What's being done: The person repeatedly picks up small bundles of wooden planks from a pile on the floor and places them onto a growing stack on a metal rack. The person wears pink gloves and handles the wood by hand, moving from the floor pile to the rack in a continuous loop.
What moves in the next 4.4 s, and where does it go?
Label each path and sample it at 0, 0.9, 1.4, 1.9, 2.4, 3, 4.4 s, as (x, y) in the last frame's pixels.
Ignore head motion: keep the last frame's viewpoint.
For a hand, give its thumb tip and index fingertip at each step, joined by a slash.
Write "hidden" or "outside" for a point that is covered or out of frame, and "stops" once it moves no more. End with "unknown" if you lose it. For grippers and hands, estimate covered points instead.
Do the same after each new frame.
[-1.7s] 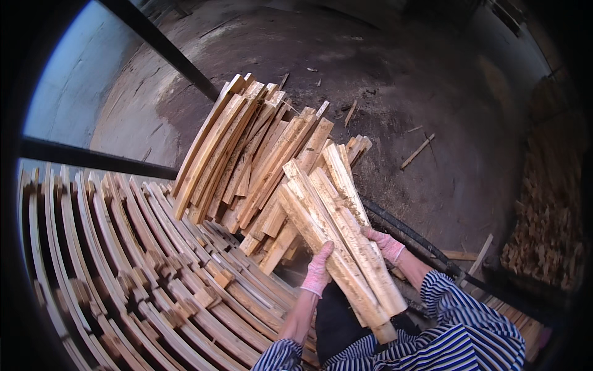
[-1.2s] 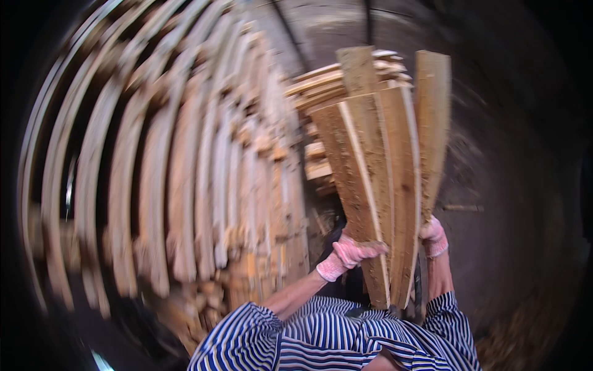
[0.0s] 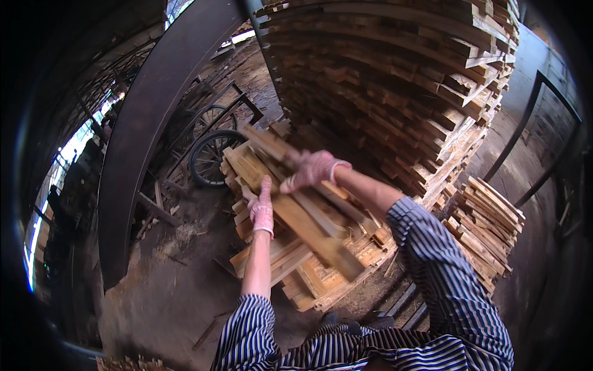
bundle of wooden planks: (301, 199) (373, 175) hidden hidden hidden hidden hidden
bundle of wooden planks: hidden hidden (459, 264) (459, 264) (455, 282) (451, 283) (327, 163)
left hand: (267, 181)/(258, 189) (359, 220)/(347, 191) (449, 238)/(435, 228) (451, 223)/(441, 222) (443, 265)/(430, 266) (452, 280)/(441, 277) (353, 226)/(342, 201)
right hand: (288, 194)/(293, 160) (400, 253)/(398, 248) (442, 281)/(439, 283) (452, 266)/(447, 278) (456, 282)/(448, 282) (458, 286)/(447, 289) (380, 172)/(379, 136)

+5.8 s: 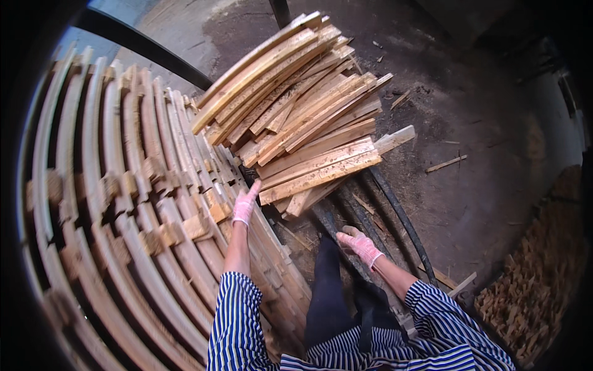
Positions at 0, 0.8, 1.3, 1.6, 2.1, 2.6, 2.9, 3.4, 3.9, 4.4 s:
bundle of wooden planks: (321, 170) (338, 168) (354, 175) (358, 177) (381, 201) (393, 269) (408, 283) hidden outside outside
left hand: (250, 189)/(241, 191) (295, 190)/(282, 196) (338, 194)/(321, 182) (348, 194)/(340, 187) (376, 209)/(369, 214) (393, 281)/(381, 277) (389, 326)/(365, 289) outside outside unknown
right hand: (332, 237)/(336, 231) (331, 179)/(332, 180) (342, 189)/(338, 190) (354, 188)/(354, 183) (377, 200)/(374, 196) (386, 259)/(373, 253) (398, 309)/(388, 274) unknown

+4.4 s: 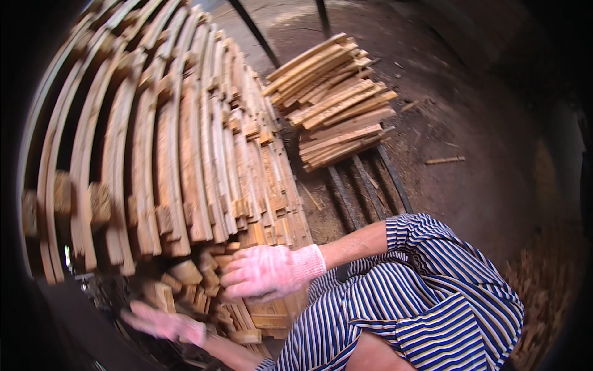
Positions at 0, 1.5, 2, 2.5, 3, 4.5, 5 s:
bundle of wooden planks: (345, 148) (366, 157) (370, 159) (376, 161) (374, 183) (173, 348) (171, 319)
left hand: (154, 299)/(134, 298) (341, 185)/(345, 192) (355, 168)/(342, 164) (363, 166)/(357, 167) (368, 186)/(361, 187) (226, 370)/(206, 347) (179, 331)/(182, 317)
right hand: (255, 298)/(232, 289) (376, 164)/(373, 169) (391, 171)/(384, 176) (384, 171)/(381, 173) (381, 201)/(374, 203) (176, 336)/(180, 328) (179, 322)/(155, 304)

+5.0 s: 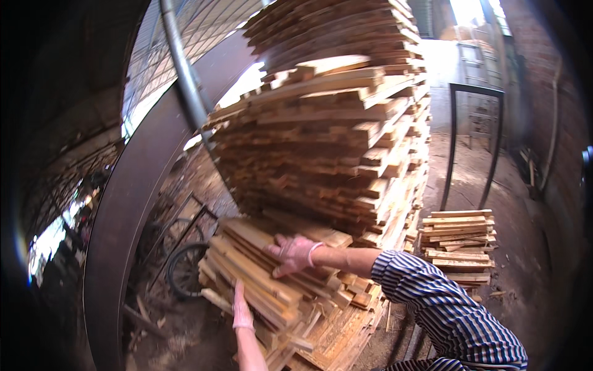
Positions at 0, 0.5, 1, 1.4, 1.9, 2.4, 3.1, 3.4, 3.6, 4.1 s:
bundle of wooden planks: (262, 267) (280, 262) (280, 262) (280, 262) hidden hidden hidden hidden hidden hidden
bundle of wooden planks: (456, 295) (456, 295) (456, 295) (456, 295) (456, 295) (456, 295) (451, 305) (446, 315) (444, 325) (443, 316)
left hand: (240, 281)/(244, 280) (219, 303)/(223, 296) (234, 291)/(227, 287) (296, 292)/(259, 282) (427, 292)/(423, 287) (443, 281)/(439, 281) (438, 307)/(434, 303) (437, 317)/(431, 313) (423, 321)/(424, 315) (434, 292)/(436, 281)
right hand: (277, 274)/(269, 245) (271, 192)/(259, 167) (308, 167)/(295, 133) (400, 313)/(394, 298) (423, 343)/(423, 343) (459, 304)/(457, 312) (445, 306)/(437, 312) (437, 320)/(431, 322) (425, 326)/(420, 329) (433, 316)/(427, 318)

